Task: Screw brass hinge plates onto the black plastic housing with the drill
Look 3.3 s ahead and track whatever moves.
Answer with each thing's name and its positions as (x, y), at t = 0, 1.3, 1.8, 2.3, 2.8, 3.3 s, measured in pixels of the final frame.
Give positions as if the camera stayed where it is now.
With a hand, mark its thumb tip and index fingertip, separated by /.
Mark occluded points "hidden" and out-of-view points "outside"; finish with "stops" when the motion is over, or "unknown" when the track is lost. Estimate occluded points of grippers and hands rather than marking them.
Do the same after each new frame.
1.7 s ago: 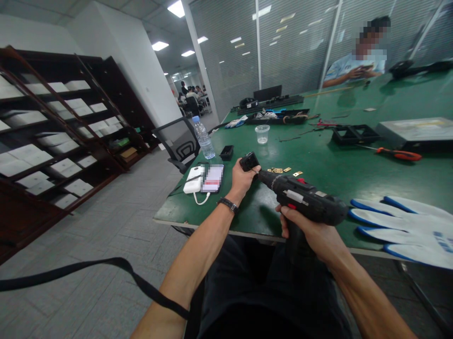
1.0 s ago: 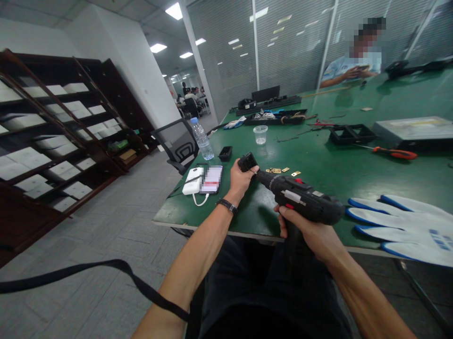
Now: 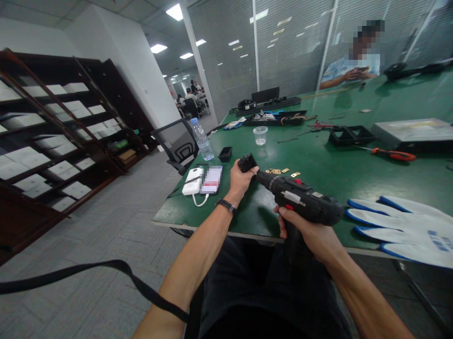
right hand: (279, 208)/(283, 227) (278, 207)/(276, 220) (279, 207)/(282, 226) (279, 208)/(277, 222) (275, 213)/(282, 230) (282, 211)/(283, 223)

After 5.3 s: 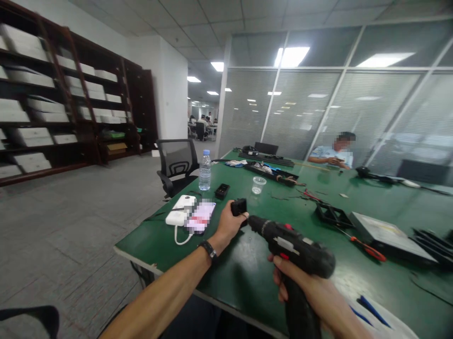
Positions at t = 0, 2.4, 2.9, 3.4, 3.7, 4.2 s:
black cordless drill: (291, 249) hidden hidden (283, 261) stops

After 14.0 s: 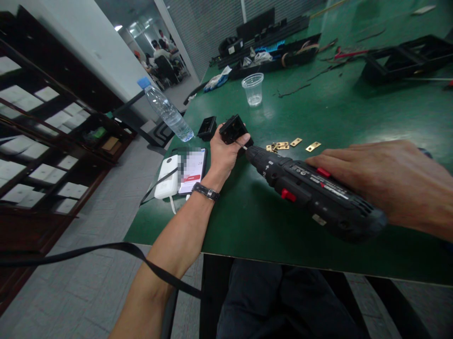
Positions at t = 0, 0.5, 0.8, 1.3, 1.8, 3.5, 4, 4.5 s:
black cordless drill: (312, 193) (311, 193) (310, 194) (311, 194) (311, 194) hidden (322, 149) (311, 156)
black plastic housing: (234, 131) (233, 131) (233, 131) (233, 131) (233, 130) (244, 136) (252, 141) (230, 135)
left hand: (252, 134)/(238, 123) (252, 135)/(237, 123) (251, 134)/(237, 123) (251, 134)/(238, 124) (251, 134)/(237, 124) (247, 144)/(248, 128) (265, 156)/(256, 132) (229, 121)/(231, 122)

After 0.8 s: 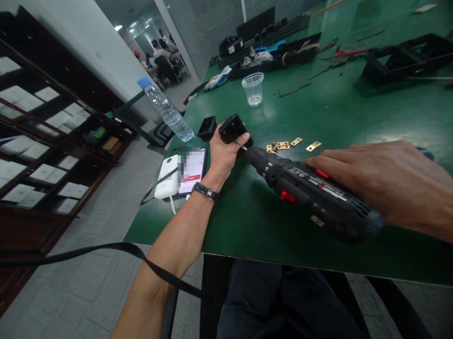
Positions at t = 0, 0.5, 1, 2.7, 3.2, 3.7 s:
black cordless drill: (310, 194) (310, 194) (310, 194) hidden (322, 149) (311, 156)
black plastic housing: (233, 131) (233, 131) (233, 130) (244, 137) (252, 141) (230, 135)
left hand: (251, 134)/(237, 123) (251, 134)/(237, 124) (251, 134)/(237, 124) (247, 144)/(247, 128) (265, 156)/(256, 132) (228, 121)/(231, 123)

